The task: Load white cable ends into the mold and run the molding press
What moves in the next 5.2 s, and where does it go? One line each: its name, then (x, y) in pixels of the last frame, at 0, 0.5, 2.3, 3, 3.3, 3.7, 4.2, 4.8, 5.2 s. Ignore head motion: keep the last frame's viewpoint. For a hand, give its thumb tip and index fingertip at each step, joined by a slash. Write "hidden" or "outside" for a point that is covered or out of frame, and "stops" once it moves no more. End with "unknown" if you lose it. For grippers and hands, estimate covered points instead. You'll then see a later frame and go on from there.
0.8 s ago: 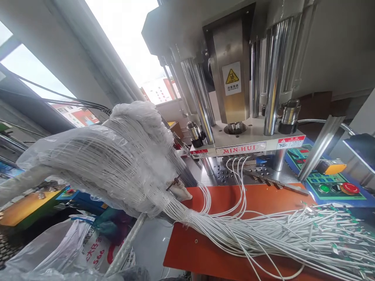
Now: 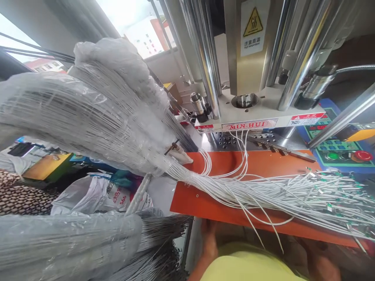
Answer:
small bunch of white cables: hidden hidden (260, 165) (266, 172) (287, 182) (286, 176) (286, 177) (314, 182) (328, 180)
left hand: (222, 214)/(228, 211) (234, 224)/(245, 213) (253, 176)/(255, 182) (235, 180)/(235, 183) (222, 180)/(223, 182) (204, 177)/(207, 178) (243, 189)/(248, 162) (317, 194)/(304, 195) (364, 193)/(332, 194)

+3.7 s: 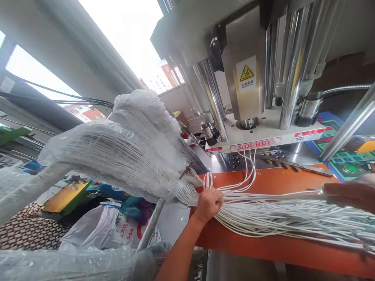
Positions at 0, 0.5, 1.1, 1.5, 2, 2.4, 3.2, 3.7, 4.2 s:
small bunch of white cables: (308, 193) (307, 194) (337, 198) (350, 195) (313, 180) (287, 172) (281, 178) (283, 181) (281, 170)
left hand: (220, 198)/(223, 199) (263, 210)/(263, 180) (344, 211)/(332, 213) outside/(361, 211) (338, 189)/(324, 194) (302, 174)/(296, 180) (293, 182)/(291, 182) (295, 183)/(292, 184) (289, 165)/(290, 169)

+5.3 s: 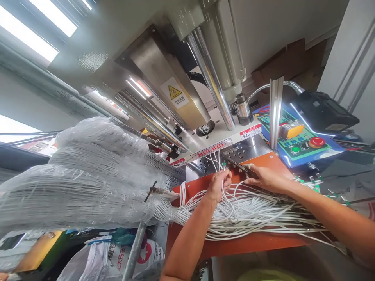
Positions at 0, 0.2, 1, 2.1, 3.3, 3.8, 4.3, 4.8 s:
small bunch of white cables: (226, 175) (232, 175) (235, 182) (229, 177) (232, 177) stops
left hand: (231, 171)/(232, 177) (238, 176)/(233, 183) (243, 176)/(240, 181) (230, 167)/(230, 171) (238, 173)/(236, 176) (238, 172)/(235, 174) (224, 165)/(226, 166) (226, 167)/(229, 167)

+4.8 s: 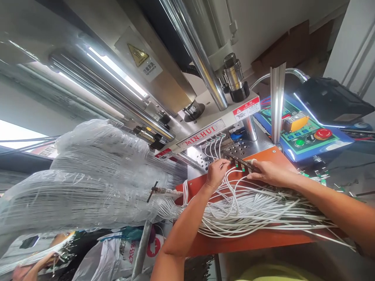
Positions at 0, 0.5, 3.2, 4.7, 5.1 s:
metal mold insert bar: hidden hidden (208, 141) (213, 145) (239, 152)
small bunch of white cables: (214, 148) (214, 148) (200, 147) (211, 154) (142, 174)
small bunch of white cables: (233, 172) (233, 171) (228, 179) stops
left hand: (227, 164)/(231, 164) (230, 165)/(233, 164) (206, 150)/(208, 150) (216, 158)/(222, 166) (146, 172)/(148, 173)
right hand: (249, 176)/(253, 173) (248, 175)/(255, 173) outside (222, 137)/(222, 138) (257, 151)/(264, 153)

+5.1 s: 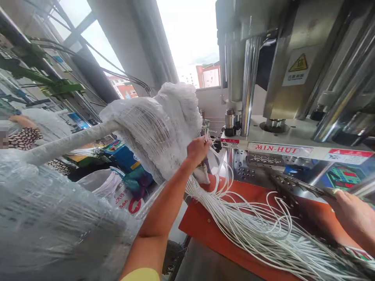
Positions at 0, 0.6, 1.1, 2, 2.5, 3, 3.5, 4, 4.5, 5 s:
metal mold insert bar: (284, 189) (284, 189) (293, 204) (267, 160) (262, 158) (262, 158) (263, 162) (273, 159) (273, 159) (259, 158)
metal mold insert bar: (293, 184) (311, 194) (309, 191) hidden hidden (306, 189) stops
small bunch of white cables: (278, 201) (278, 201) (282, 204) (265, 169) (260, 165) (261, 166) (262, 170) (266, 167) (266, 166) (260, 167)
left hand: (211, 144)/(208, 146) (284, 197)/(293, 192) (278, 194)/(285, 188) (257, 160)/(257, 155) (252, 154)/(253, 150) (252, 153)/(255, 152) (251, 162)/(262, 160) (258, 162)/(270, 159) (257, 159)/(271, 155) (246, 162)/(256, 159)
right hand: (319, 195)/(326, 202) (335, 210)/(333, 212) (317, 209)/(315, 203) (279, 165)/(274, 164) (271, 158)/(268, 154) (275, 162)/(270, 161) (274, 167)/(265, 162) (288, 170)/(277, 162) (290, 169)/(278, 163) (268, 163)/(257, 155)

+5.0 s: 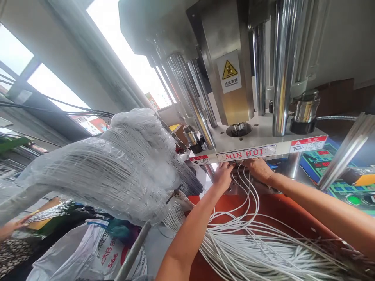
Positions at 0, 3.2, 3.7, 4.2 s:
small bunch of white cables: (242, 174) (247, 184) stops

